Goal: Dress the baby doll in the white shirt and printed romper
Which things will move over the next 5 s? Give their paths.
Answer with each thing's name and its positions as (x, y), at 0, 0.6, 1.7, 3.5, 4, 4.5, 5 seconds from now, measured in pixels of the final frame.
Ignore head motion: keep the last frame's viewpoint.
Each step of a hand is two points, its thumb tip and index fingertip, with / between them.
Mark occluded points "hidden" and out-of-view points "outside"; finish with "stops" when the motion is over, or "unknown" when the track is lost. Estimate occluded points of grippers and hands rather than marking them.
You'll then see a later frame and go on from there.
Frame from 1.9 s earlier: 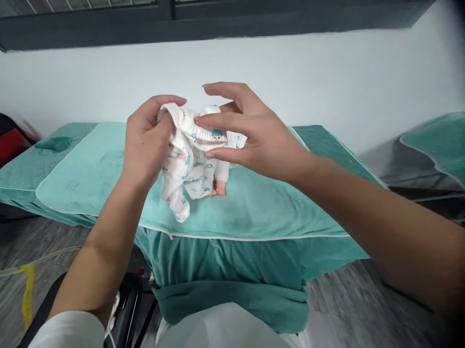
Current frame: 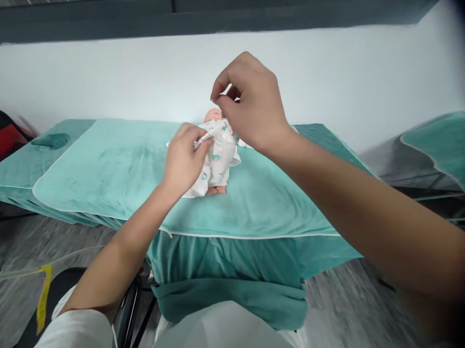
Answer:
white printed baby pants: (214, 155) (196, 142) (202, 153) (220, 174) (221, 195) (223, 182) (221, 167)
left hand: (211, 140)/(210, 142) (203, 86)/(190, 89) (209, 115)/(207, 122) (228, 160)/(225, 157) (224, 183)/(224, 184) (229, 178)/(231, 172) (221, 154)/(220, 151)
right hand: (228, 101)/(216, 105) (195, 112)/(214, 110) (203, 145)/(210, 140) (228, 160)/(223, 161) (225, 188)/(225, 189) unknown

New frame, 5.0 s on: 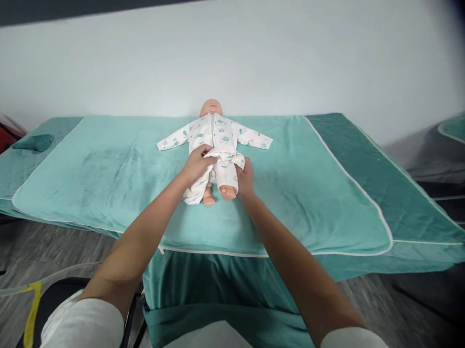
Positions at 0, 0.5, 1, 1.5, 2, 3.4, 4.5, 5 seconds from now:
white printed baby pants: (216, 174) (207, 178) (203, 179) (206, 175) (209, 174) (210, 176) (214, 176) (217, 196)
left hand: (215, 159)/(214, 155) (206, 165)/(203, 158) (194, 155)/(193, 167) (199, 160)/(201, 162) (206, 167)/(205, 163) (207, 152)/(206, 162) (209, 160)/(207, 166) (207, 192)/(206, 189)
right hand: (233, 163)/(235, 165) (205, 167)/(207, 169) (195, 171)/(200, 168) (207, 159)/(210, 160) (207, 151)/(214, 158) (208, 164)/(204, 162) (206, 169)/(199, 168) (207, 188)/(208, 185)

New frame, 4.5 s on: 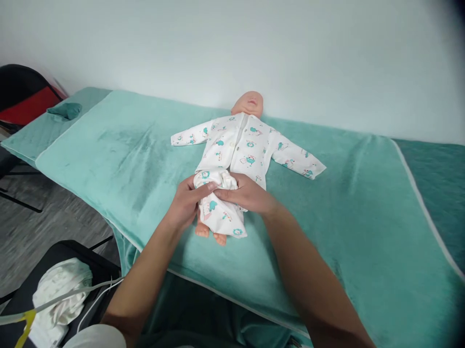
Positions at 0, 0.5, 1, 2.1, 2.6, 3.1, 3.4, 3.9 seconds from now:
white printed baby pants: (219, 204) (216, 229) (211, 232) (212, 223) (208, 210) (208, 205) stops
left hand: (216, 184)/(214, 187) (200, 227)/(203, 217) (191, 230)/(193, 232) (191, 206)/(191, 209) (192, 174)/(193, 185) (193, 162)/(191, 178) (187, 192)/(185, 206) (189, 195)/(185, 208)
right hand: (211, 192)/(204, 183) (208, 211)/(211, 207) (203, 214)/(213, 211) (200, 211)/(216, 209) (208, 209)/(205, 197) (210, 199)/(209, 195) (214, 188)/(208, 177) (215, 188)/(210, 182)

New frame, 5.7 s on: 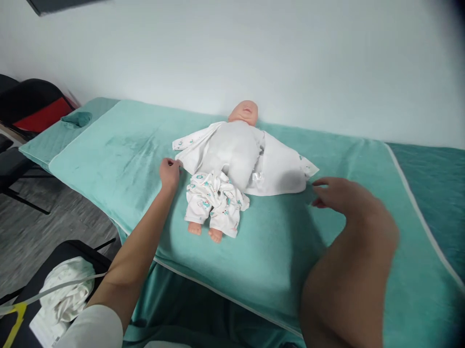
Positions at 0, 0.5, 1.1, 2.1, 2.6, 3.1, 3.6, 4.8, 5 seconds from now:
white printed baby shirt: (267, 161) (267, 143) (264, 144) (270, 145) (265, 154) (265, 156) (259, 153) stops
left hand: (177, 161)/(175, 162) (188, 148)/(188, 150) (193, 131)/(194, 137) (184, 155)/(178, 149) (173, 157)/(166, 150) (172, 163)/(177, 156) (199, 175)/(199, 175) (200, 181)/(198, 179) (197, 187)/(195, 183)
right hand: (309, 183)/(306, 185) (258, 165)/(253, 153) (256, 160)/(249, 149) (257, 168)/(260, 153) (247, 190)/(243, 190) (245, 193)/(240, 196) (239, 202)/(242, 199) (246, 184)/(246, 188) (243, 192)/(243, 191)

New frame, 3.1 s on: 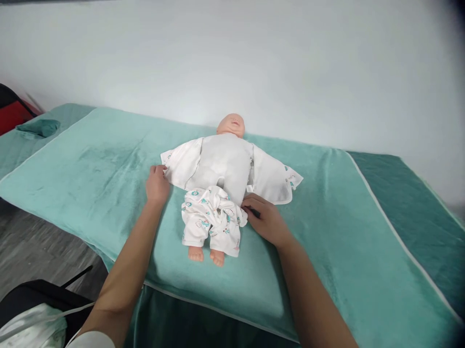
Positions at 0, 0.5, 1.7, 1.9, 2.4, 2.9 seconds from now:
white printed baby pants: (213, 218) (212, 220) (213, 217) (212, 218) (214, 214) (217, 202)
left hand: (161, 178)/(166, 169) (194, 191)/(194, 190) (196, 198)/(193, 196) (194, 205)/(191, 200) (193, 191)/(191, 189) (199, 162)/(195, 164)
right hand: (243, 207)/(239, 211) (240, 220)/(243, 216) (243, 199)/(243, 201) (241, 207)/(240, 205) (244, 200)/(245, 198) (249, 178)/(248, 176)

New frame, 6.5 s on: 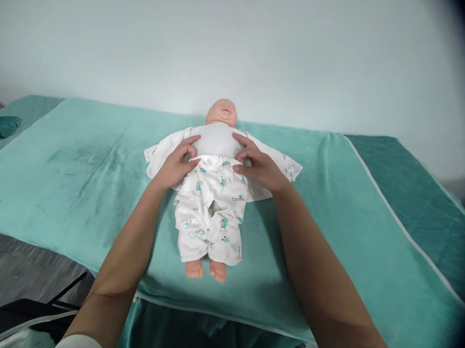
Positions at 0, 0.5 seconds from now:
white printed baby pants: (211, 205) (214, 191)
left hand: (203, 160)/(193, 161) (200, 133)/(195, 135)
right hand: (233, 170)/(240, 166) (236, 135)/(241, 140)

